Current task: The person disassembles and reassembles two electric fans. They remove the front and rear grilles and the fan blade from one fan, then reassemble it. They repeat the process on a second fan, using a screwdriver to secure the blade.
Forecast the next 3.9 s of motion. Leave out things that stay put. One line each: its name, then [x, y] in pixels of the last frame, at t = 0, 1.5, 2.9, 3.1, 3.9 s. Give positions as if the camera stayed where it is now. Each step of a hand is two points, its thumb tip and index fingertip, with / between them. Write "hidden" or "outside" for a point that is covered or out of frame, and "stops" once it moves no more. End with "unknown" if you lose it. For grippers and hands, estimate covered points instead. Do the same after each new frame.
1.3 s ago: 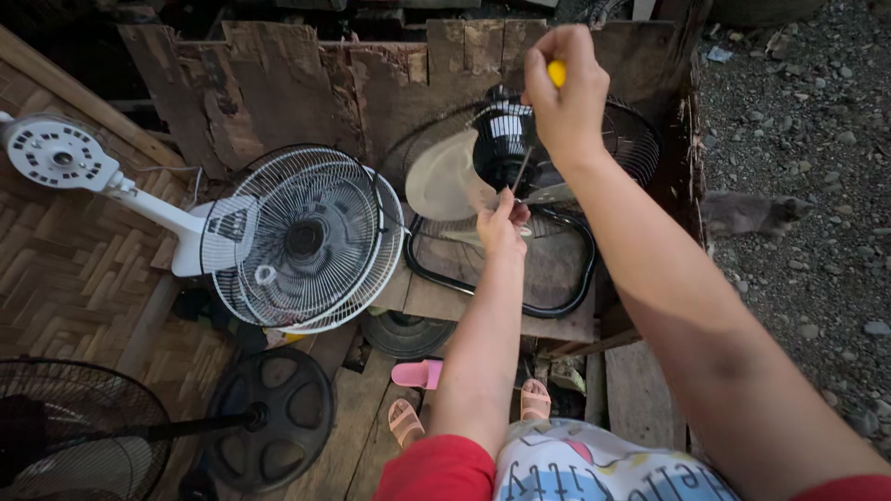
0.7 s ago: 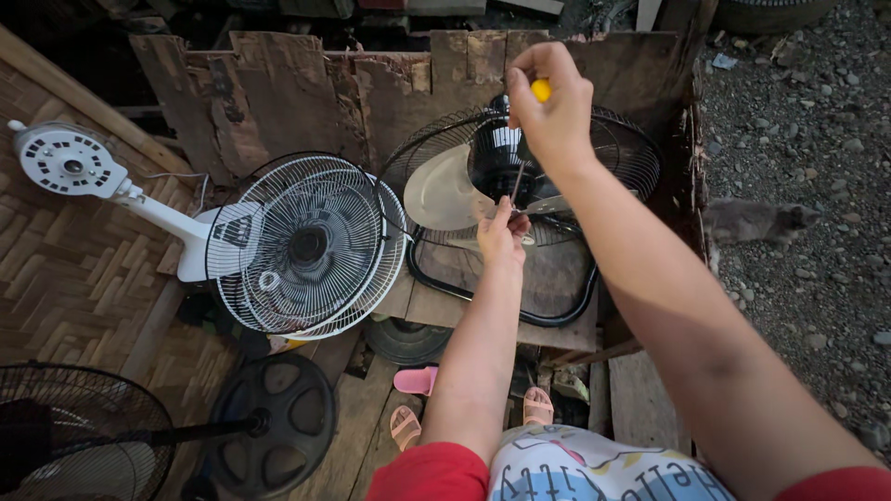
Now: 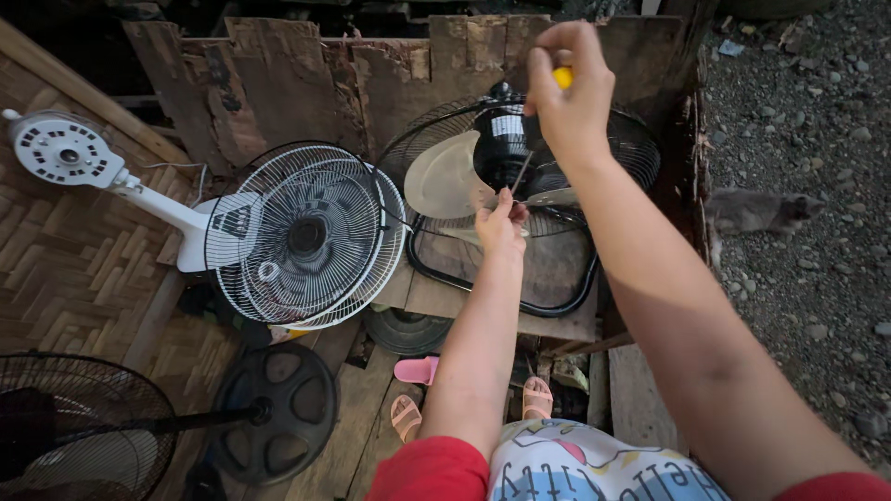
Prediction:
yellow and black screwdriver: [542, 128] [633, 192] [637, 197] [615, 222] [402, 259]
left hand: [506, 190]/[501, 197] [530, 87]/[525, 47] [482, 189]/[493, 162] [478, 254]/[476, 238] [361, 286]/[362, 283]
right hand: [537, 54]/[545, 45] [597, 120]/[618, 69] [624, 156]/[660, 116] [604, 183]/[606, 172] [405, 265]/[401, 251]

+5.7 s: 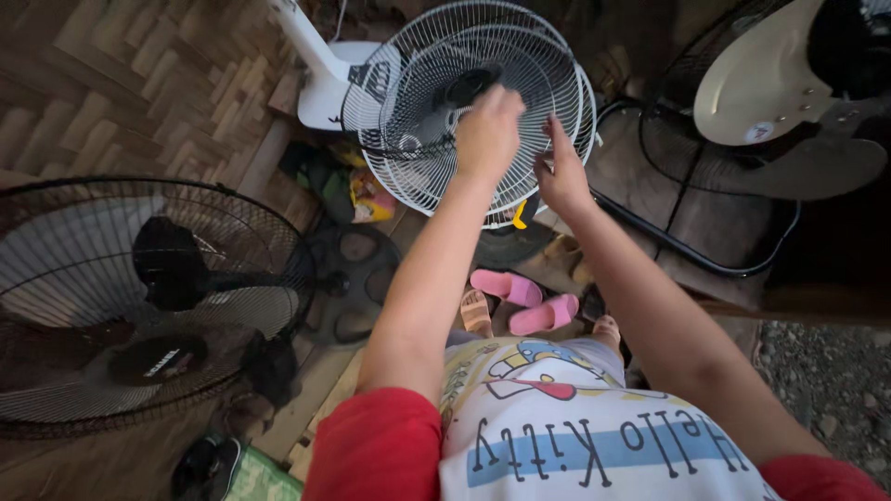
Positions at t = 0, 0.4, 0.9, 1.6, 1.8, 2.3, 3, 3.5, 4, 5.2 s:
black wire front fan grille: [462, 86] [459, 58] outside outside outside outside outside [878, 79] [847, 80] [847, 99]
black floor fan with metal blades: [807, 125] [807, 125] [807, 125] [807, 125] [807, 125] [807, 125] [807, 125] [807, 125] [839, 73] [840, 82]
left hand: [517, 108]/[516, 109] [443, 1]/outside [308, 77]/[331, 89] [389, 52]/[409, 64] outside/[468, 16] outside outside outside outside outside
right hand: [541, 165]/[552, 115] [486, 112]/[498, 11] [491, 82]/outside [587, 45]/outside [638, 50]/outside [831, 51]/outside outside outside outside outside

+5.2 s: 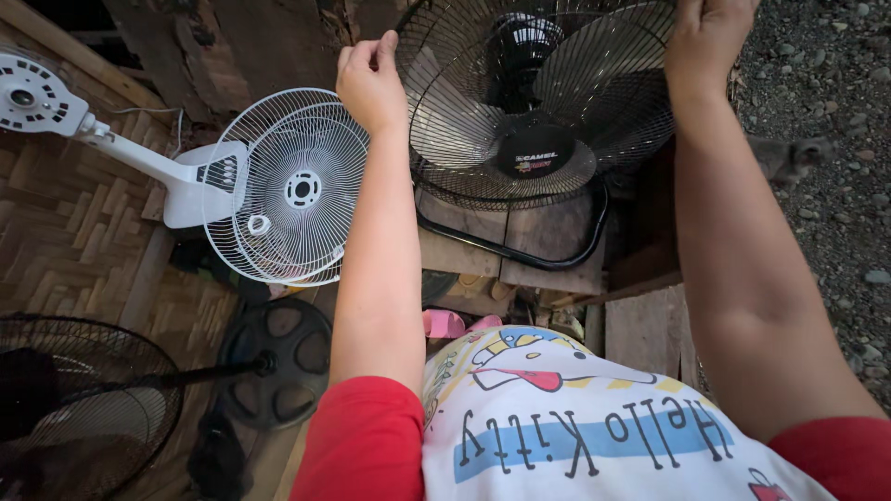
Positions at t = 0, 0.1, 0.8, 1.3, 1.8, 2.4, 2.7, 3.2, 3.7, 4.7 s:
black wire front fan grille: [536, 109] [538, 108] [544, 102] [527, 79] [535, 74] [542, 76] [536, 75] [533, 77] [540, 97] [568, 83]
black floor fan with metal blades: [523, 97] [526, 96] [532, 93] [531, 96] [545, 92] [551, 91] [545, 90] [543, 91] [536, 98] [551, 96]
left hand: [391, 33]/[385, 51] [392, 35]/[386, 47] [402, 26]/[393, 17] outside [705, 32]/outside [705, 20]/outside [704, 18]/outside [709, 22]/outside [484, 30]/outside [390, 103]/[429, 108]
right hand: outside/[693, 3] outside/[699, 0] [707, 66]/[714, 62] [668, 69]/[703, 47] [628, 109]/[712, 47] [641, 107]/[739, 30] [635, 108]/[702, 26] [645, 109]/[703, 24] [553, 82]/outside [443, 151]/[395, 68]

